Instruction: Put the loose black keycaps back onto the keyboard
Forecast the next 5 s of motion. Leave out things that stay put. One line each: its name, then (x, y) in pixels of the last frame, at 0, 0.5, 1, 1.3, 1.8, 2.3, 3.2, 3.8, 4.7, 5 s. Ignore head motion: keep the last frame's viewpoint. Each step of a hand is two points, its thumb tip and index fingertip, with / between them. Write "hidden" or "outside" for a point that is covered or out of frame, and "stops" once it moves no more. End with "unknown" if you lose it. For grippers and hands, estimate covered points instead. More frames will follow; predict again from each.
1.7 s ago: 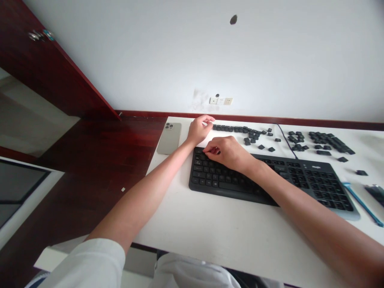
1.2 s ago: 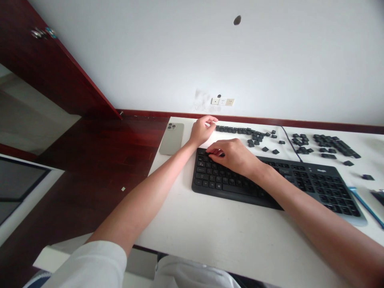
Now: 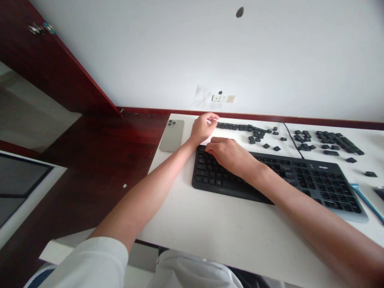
black keycap: hidden (218, 126) (218, 126) (218, 128) (217, 133) (246, 138) (239, 150) (234, 150) (232, 152) (232, 152)
left hand: (215, 122)/(219, 120) (211, 120)/(216, 118) (210, 120)/(214, 118) (210, 119)/(215, 118) (211, 120)/(215, 118) (217, 120)/(219, 120) (241, 156)/(245, 147) (233, 153)/(241, 150) (230, 153)/(232, 152) (229, 153)/(232, 149)
right hand: (214, 150)/(208, 156) (232, 128)/(225, 129) (223, 126)/(218, 124) (222, 132)/(218, 133) (218, 134)/(217, 133) (245, 138)/(249, 141) (252, 144)/(243, 153) (239, 153)/(237, 150) (238, 156)/(233, 152) (238, 156)/(233, 153)

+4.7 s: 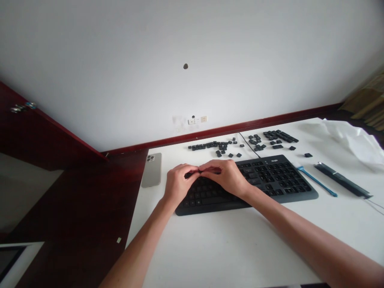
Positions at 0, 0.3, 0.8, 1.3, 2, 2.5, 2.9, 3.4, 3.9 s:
black keycap: (199, 171) (200, 171) (189, 176) stops
left hand: (199, 173)/(200, 171) (198, 172)/(199, 169) (183, 158)/(187, 159) (184, 159)/(188, 160) (184, 161)/(188, 160) (184, 161)/(188, 160) (185, 163)/(190, 161) (186, 163)/(190, 162) (180, 160)/(184, 159)
right hand: (203, 174)/(199, 171) (203, 173)/(200, 172) (188, 177)/(185, 178) (191, 179)/(187, 182) (191, 179)/(187, 180) (190, 180)/(188, 185) (193, 183)/(192, 189) (191, 185)/(194, 191) (198, 166)/(197, 169)

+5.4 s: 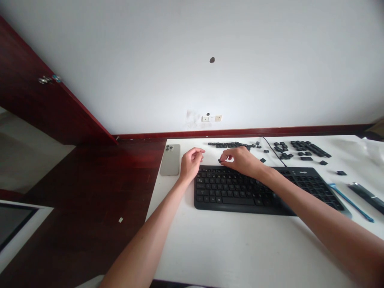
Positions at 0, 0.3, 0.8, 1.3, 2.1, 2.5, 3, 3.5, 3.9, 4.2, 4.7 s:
black keycap: (220, 161) (222, 162) (222, 166) (215, 174) (215, 175) (215, 175) (214, 176) (214, 175) (215, 175) (215, 175) hidden
right hand: (224, 161)/(223, 163) (224, 165)/(222, 163) (226, 167)/(222, 170) (219, 177)/(214, 177) unknown

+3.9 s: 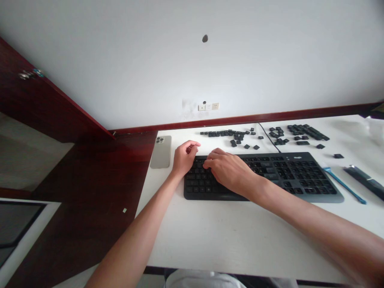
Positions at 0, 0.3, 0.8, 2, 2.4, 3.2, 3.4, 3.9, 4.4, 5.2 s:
black keycap: (210, 135) (210, 135) (210, 135) (211, 146) (213, 155) (210, 165) stops
black keycap: (214, 134) (214, 134) (214, 134) (214, 134) (214, 134) (214, 134) (214, 134) (214, 134) (214, 134) (213, 144)
right hand: (215, 165)/(207, 169) (215, 163)/(206, 168) (217, 157)/(206, 161) (214, 147)/(212, 149) (216, 156)/(213, 157) (215, 166)/(209, 165) (215, 165)/(209, 166) (220, 169)/(218, 177) (215, 162)/(210, 164) (216, 143)/(214, 144)

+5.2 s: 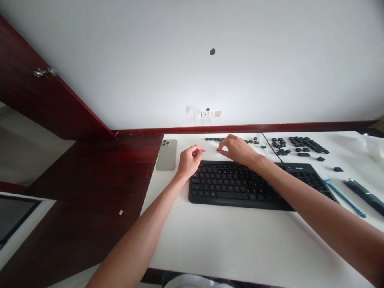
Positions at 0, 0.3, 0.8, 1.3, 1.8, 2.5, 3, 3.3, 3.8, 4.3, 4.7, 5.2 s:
black keycap: (218, 150) (220, 164) (221, 170) stops
black keycap: (224, 141) (224, 141) (224, 141) (224, 141) (224, 141) (223, 148) (226, 169) stops
right hand: (221, 149)/(219, 150) (221, 165)/(219, 164) (224, 171)/(222, 171) (227, 171)/(228, 180) (227, 168)/(221, 171) (226, 148)/(224, 150) (227, 171)/(226, 170) (229, 172)/(228, 172) (231, 172)/(230, 179) (233, 171)/(234, 179) (232, 173)/(234, 180) (235, 156)/(230, 159)

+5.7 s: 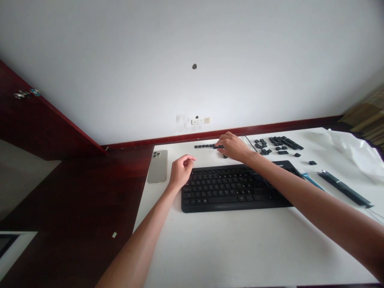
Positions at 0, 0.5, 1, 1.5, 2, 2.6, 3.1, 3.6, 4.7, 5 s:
black keycap: (215, 147) (213, 153) (233, 157) (254, 168) (228, 167) (221, 173) stops
right hand: (219, 148)/(216, 147) (212, 154)/(210, 151) (239, 160)/(230, 159) (252, 171)/(248, 169) (230, 168)/(226, 167) (224, 174)/(219, 173) (223, 172)/(219, 175) stops

